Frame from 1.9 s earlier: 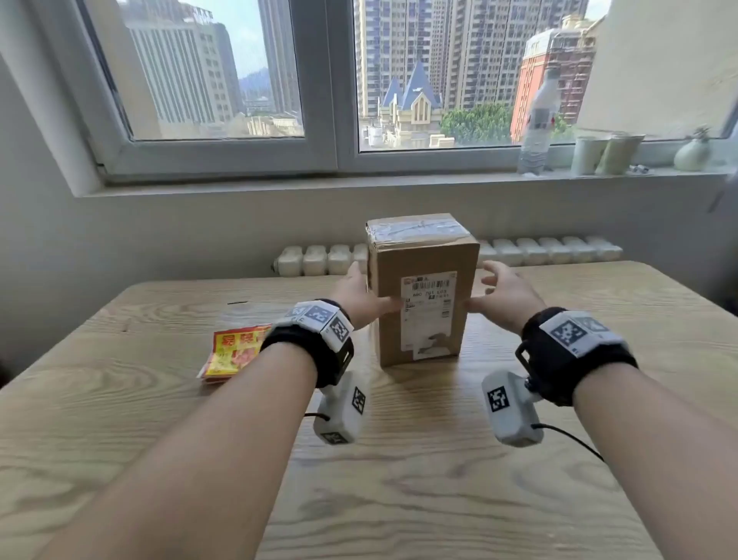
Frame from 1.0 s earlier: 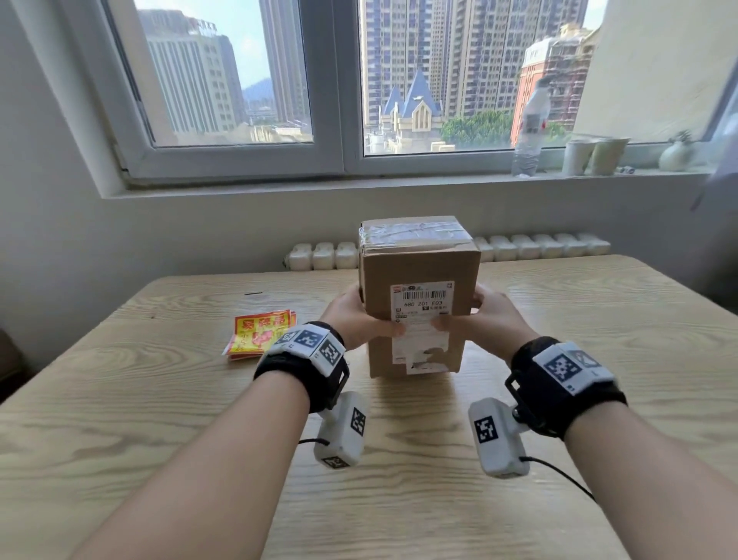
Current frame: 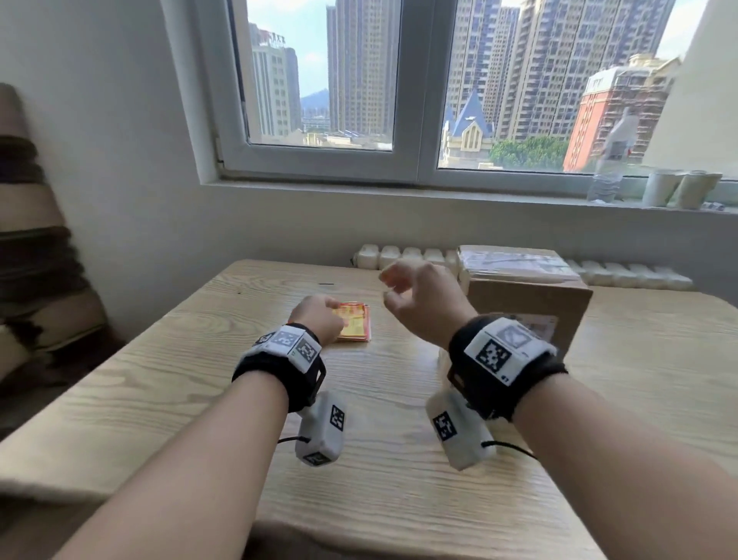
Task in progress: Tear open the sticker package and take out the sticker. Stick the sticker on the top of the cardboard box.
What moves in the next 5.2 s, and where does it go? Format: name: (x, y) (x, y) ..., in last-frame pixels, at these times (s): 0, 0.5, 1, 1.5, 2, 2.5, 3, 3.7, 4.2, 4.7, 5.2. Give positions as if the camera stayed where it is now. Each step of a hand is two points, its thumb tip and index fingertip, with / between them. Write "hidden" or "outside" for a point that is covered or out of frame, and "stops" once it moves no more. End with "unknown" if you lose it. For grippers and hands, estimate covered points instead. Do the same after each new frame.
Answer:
yellow and red fragile sticker: hidden (339, 318) (338, 316) (352, 328) (353, 326) (362, 330) (376, 355) (425, 409) (430, 374) (448, 370) (476, 383)
stack of yellow and red stickers: (351, 322) (340, 321) (336, 319) (333, 303) (330, 299) (331, 318) stops
white sticker backing paper: hidden hidden hidden hidden hidden hidden hidden (415, 361) (409, 380) (380, 387) (391, 418)
left hand: (337, 323)/(344, 304) (315, 324)/(318, 310) (319, 323)/(320, 326) (327, 320)/(322, 322) (320, 313)/(317, 310) (331, 293)/(333, 304) (356, 316)/(355, 320) (407, 362)/(405, 353) (409, 366)/(427, 349) (364, 380)/(359, 374) (365, 362)/(359, 349)
right hand: (386, 289)/(378, 275) (357, 344)/(351, 326) (350, 344)/(350, 324) (356, 332)/(375, 297) (381, 315)/(385, 300) (396, 310)/(380, 298) (410, 321)/(395, 312) (433, 369)/(434, 366) (444, 342)/(439, 330) (475, 341)/(457, 313) (483, 341)/(466, 318)

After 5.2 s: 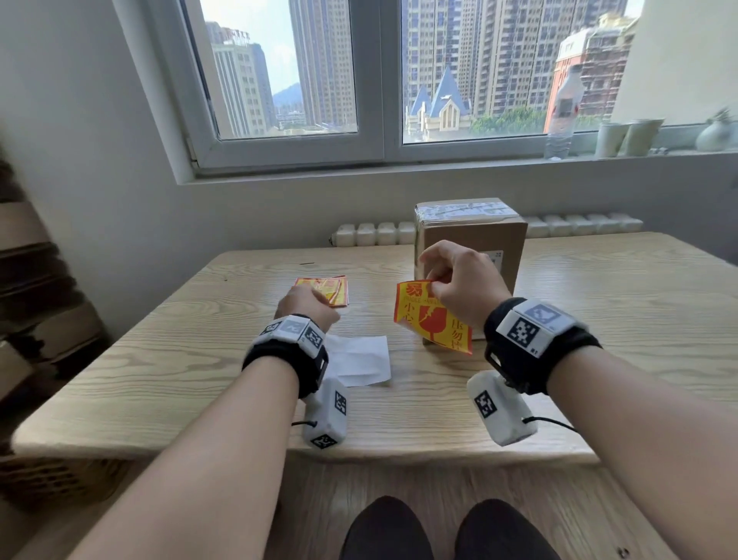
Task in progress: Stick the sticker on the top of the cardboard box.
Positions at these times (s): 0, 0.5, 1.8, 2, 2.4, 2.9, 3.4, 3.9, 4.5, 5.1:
yellow and red fragile sticker: (432, 316) (462, 284) (465, 204) (466, 206) (467, 200) (466, 209) (461, 217) (462, 218) (465, 217) (467, 206)
left hand: (339, 315)/(334, 305) (427, 274)/(427, 265) (464, 220)/(443, 202) (460, 223)/(440, 202) (488, 208)/(456, 198) (459, 212)/(456, 188) (465, 209)/(461, 197) (449, 203)/(457, 198) (405, 221)/(414, 233) (436, 283)/(429, 256)
right hand: (435, 279)/(419, 262) (465, 240)/(452, 216) (494, 212)/(486, 200) (490, 212)/(486, 202) (462, 212)/(478, 196) (480, 200)/(482, 169) (471, 209)/(467, 197) (478, 202)/(469, 196) (526, 208)/(501, 237) (504, 279)/(492, 261)

